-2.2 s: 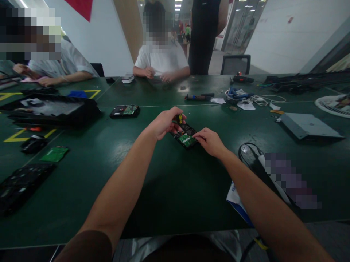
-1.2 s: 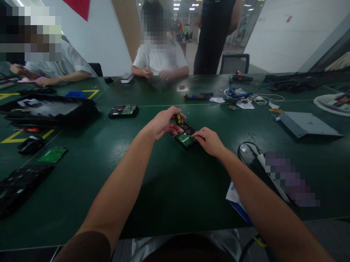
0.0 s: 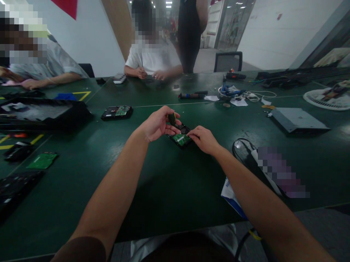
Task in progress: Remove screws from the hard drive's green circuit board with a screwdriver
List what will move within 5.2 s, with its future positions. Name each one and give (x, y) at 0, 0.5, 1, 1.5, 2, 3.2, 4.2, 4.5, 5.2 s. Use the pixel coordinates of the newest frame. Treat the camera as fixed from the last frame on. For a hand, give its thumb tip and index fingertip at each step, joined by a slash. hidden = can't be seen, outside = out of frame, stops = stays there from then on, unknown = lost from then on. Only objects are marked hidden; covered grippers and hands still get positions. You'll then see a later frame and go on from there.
black and yellow screwdriver: (172, 119) (173, 121) (173, 119) (171, 118) (174, 119) (172, 122) (169, 111) stops
left hand: (174, 111)/(179, 116) (178, 113)/(180, 117) (174, 111)/(179, 117) (174, 110)/(177, 115) (177, 112)/(180, 117) (181, 111)/(181, 117) (176, 110)/(179, 105) (180, 111)/(180, 107) (173, 111)/(177, 103)
right hand: (191, 135)/(186, 136) (191, 136)/(187, 136) (191, 135)/(187, 136) (191, 135)/(187, 135) (191, 135)/(187, 135) (191, 131)/(191, 128) (190, 132)/(192, 131) stops

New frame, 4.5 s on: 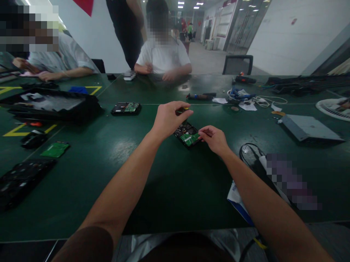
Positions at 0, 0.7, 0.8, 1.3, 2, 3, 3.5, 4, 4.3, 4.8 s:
left hand: (192, 112)/(192, 107) (184, 111)/(188, 103) (187, 111)/(188, 102) (188, 108)/(191, 105) (187, 108)/(191, 107) (190, 114)/(194, 109) stops
right hand: (198, 133)/(200, 132) (198, 133)/(199, 132) (198, 133)/(199, 132) (198, 133)/(199, 132) (198, 133)/(199, 132) (253, 155)/(250, 157) (229, 139)/(228, 141) (197, 133)/(195, 133) (192, 138)/(190, 138) (188, 140)/(187, 141)

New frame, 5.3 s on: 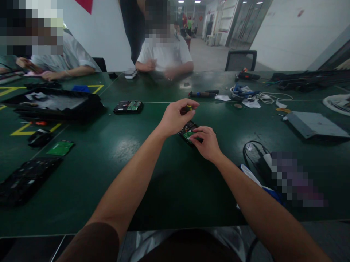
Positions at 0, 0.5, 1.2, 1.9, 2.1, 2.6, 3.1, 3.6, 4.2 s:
black and yellow screwdriver: (186, 109) (187, 110) (186, 109) (184, 108) (179, 104) (177, 110) (180, 112) (178, 106) (181, 109)
left hand: (193, 112)/(200, 107) (194, 112)/(201, 108) (193, 112)/(199, 106) (193, 111)/(198, 104) (188, 107)/(191, 100) (184, 113)/(187, 109) (185, 115)/(190, 110) (185, 110)/(188, 105) (188, 113)/(191, 108)
right hand: (191, 138)/(190, 138) (191, 138)/(190, 138) (193, 139)/(193, 139) (200, 131)/(199, 132) (199, 132)/(199, 127) (197, 133)/(199, 128) (196, 135)/(200, 131) stops

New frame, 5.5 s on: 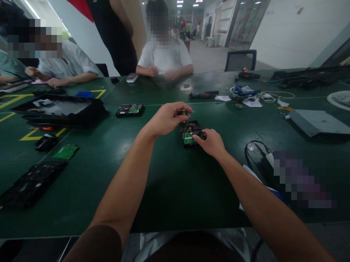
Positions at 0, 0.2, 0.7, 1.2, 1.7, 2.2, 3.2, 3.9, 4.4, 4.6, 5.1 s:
black and yellow screwdriver: (183, 114) (183, 114) (181, 114) (183, 119) (183, 124) (184, 124) (184, 125) (185, 126) (185, 124) (185, 122) (187, 126)
left hand: (188, 118)/(193, 113) (188, 119)/(194, 114) (193, 116)/(195, 115) (189, 111)/(190, 113) (193, 105)/(188, 122) (195, 106)/(189, 123) (196, 110)/(190, 125) (197, 111)/(191, 125) (196, 107)/(192, 123) (194, 109)/(193, 121) (198, 116)/(193, 122)

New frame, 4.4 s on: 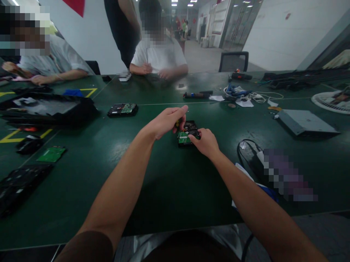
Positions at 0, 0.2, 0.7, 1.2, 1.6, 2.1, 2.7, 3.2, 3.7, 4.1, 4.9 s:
left hand: (190, 106)/(185, 122) (187, 109)/(186, 121) (192, 116)/(187, 122) (190, 113)/(186, 120) (186, 113)/(188, 118) (183, 111)/(187, 118) (185, 112)/(188, 117) (185, 112)/(188, 115) stops

